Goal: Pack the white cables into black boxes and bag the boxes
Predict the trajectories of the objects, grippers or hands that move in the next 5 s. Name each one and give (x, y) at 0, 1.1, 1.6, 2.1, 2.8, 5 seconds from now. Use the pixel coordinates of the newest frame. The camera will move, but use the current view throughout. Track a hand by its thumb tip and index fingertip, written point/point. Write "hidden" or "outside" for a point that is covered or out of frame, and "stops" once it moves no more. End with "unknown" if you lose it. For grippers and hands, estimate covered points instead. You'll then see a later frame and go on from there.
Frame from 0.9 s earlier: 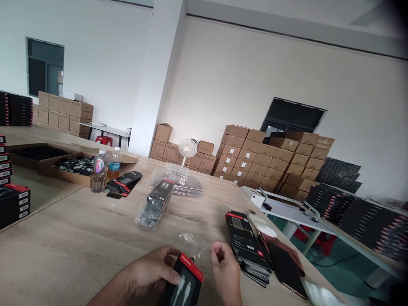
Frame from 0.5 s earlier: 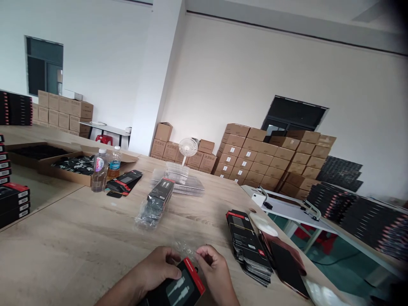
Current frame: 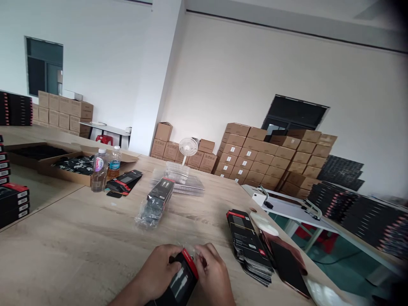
black cable box with red top: (178, 281) (178, 264) (180, 263) (183, 262) (198, 235) (163, 186)
clear plastic bag: (190, 250) (187, 232) (189, 235) (185, 258) (196, 241) (161, 190)
black cable box with red top: (11, 191) (11, 191) (11, 191) (11, 191) (11, 191) (182, 259)
left hand: (179, 266)/(191, 261) (177, 240)/(180, 237) (176, 263)/(174, 251) (174, 282)/(180, 257) (180, 264)/(183, 242) (167, 238)/(180, 229)
right hand: (199, 255)/(192, 250) (197, 245)/(196, 253) (187, 270)/(185, 254) (180, 295)/(175, 256) (208, 241)/(201, 236) (194, 251)/(189, 258)

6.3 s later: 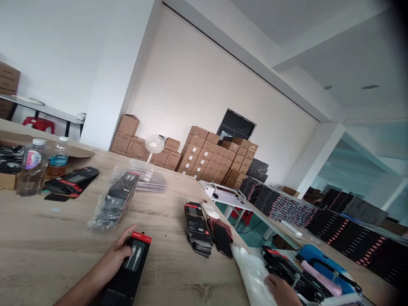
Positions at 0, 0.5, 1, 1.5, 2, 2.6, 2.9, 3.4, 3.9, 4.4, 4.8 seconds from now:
black cable box with red top: (129, 269) (131, 276) (124, 272) (125, 274) (137, 278) (149, 283) (139, 280) (133, 279) (129, 277) (128, 275) (129, 269)
clear plastic bag: (256, 276) (146, 235) (135, 258) (145, 245) (140, 235) (148, 238) (149, 236) (150, 237) (148, 238) (151, 231) (152, 230)
left hand: (133, 250)/(140, 229) (146, 247)/(143, 265) (142, 244)/(133, 257) (141, 246)/(137, 255) (137, 273)/(146, 255) (141, 300)/(159, 272) (137, 287)/(157, 255) (132, 270)/(138, 249) (132, 269)/(135, 234) (129, 267)/(134, 241) (132, 260)/(144, 246)
right hand: (264, 273)/(267, 284) (152, 239)/(147, 245) (146, 254)/(147, 253) (161, 238)/(159, 239) (153, 248)/(152, 252) (157, 247)/(155, 249) (153, 250)/(151, 252) (154, 245)/(152, 249) (151, 246)/(148, 246) stops

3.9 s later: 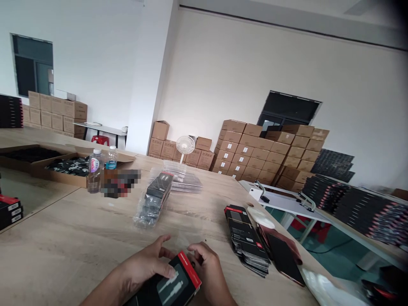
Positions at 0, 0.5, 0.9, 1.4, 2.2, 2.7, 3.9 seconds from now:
black cable box with red top: (170, 285) (168, 282) (169, 276) (170, 271) (178, 260) (181, 253) (194, 226)
clear plastic bag: (186, 244) (189, 237) (190, 236) (179, 233) (185, 226) (182, 248) (192, 233)
left hand: (172, 276)/(173, 238) (169, 272)/(172, 245) (172, 265)/(182, 252) (174, 256)/(183, 246) (176, 242)/(174, 229) (170, 282)/(178, 253) (182, 260)/(178, 218)
right hand: (190, 253)/(187, 252) (189, 251)/(185, 256) (190, 252)/(184, 255) (197, 256)/(193, 260) (192, 253)/(194, 239) (181, 269)/(177, 250) (202, 241)/(192, 236)

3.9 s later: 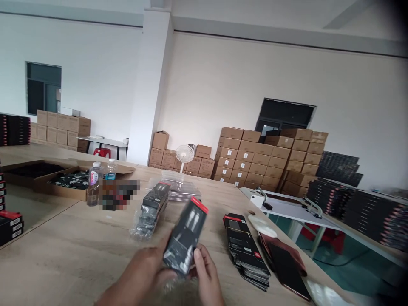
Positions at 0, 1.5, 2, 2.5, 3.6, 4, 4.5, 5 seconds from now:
black cable box with red top: (186, 235) (156, 189) stops
clear plastic bag: (184, 242) (154, 192) stops
black cable box with red top: (8, 218) (8, 218) (53, 221) (168, 271) (167, 290) (162, 296) (157, 285) (156, 286)
clear plastic bag: hidden hidden hidden hidden outside (200, 255) (176, 261) (175, 254)
left hand: (174, 271)/(171, 227) (66, 205)/(61, 197) (46, 236)/(58, 222) (164, 254)/(177, 246) (168, 276)/(176, 255) (170, 251)/(175, 290) (175, 267)/(174, 278) (172, 260)/(165, 274)
right hand: (194, 250)/(186, 246) (183, 255)/(179, 261) unknown

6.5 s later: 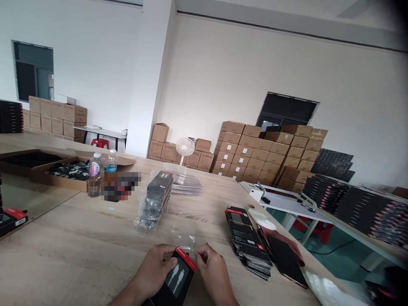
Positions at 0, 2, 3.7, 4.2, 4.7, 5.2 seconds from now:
black cable box with red top: (174, 279) (195, 246) (161, 176) stops
clear plastic bag: (185, 241) (191, 256) (159, 180) stops
black cable box with red top: (11, 218) (11, 218) hidden hidden (176, 268) (168, 269)
left hand: (177, 259)/(185, 253) (173, 295)/(180, 255) unknown
right hand: (200, 255)/(198, 262) (204, 239)/(201, 240) (188, 248)/(186, 259) (187, 247)/(184, 257) (189, 250)/(187, 256) (348, 305)/outside

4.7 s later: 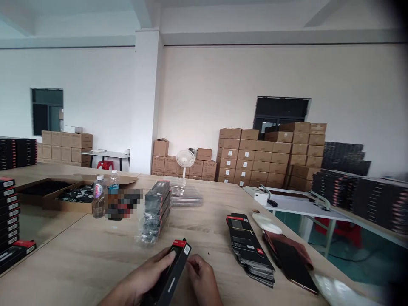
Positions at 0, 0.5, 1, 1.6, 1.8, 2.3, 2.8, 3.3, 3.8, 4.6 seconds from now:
black cable box with red top: (168, 275) (164, 280) (164, 286) (167, 286) (169, 291) (162, 283) (160, 287) (170, 296) (167, 289) (165, 281)
clear plastic bag: hidden outside (328, 302) (185, 263) (183, 267) (172, 266) (175, 265) (176, 255) (178, 247) (174, 244)
left hand: (174, 251)/(180, 250) (165, 267)/(172, 252) (169, 273)/(174, 267) (177, 276)/(175, 285) (178, 280)/(179, 289) (173, 256)/(168, 268) (173, 264)/(169, 273) (169, 288)/(177, 270) (170, 277)/(173, 254) (168, 261)/(174, 252)
right hand: (186, 260)/(184, 267) (339, 298)/outside (329, 282)/(329, 294) (191, 250)/(191, 263) (188, 253)/(186, 262) (183, 268)/(183, 276) (188, 265)/(187, 266) (189, 265)/(188, 270) (184, 260)/(181, 266) (192, 266)/(191, 272)

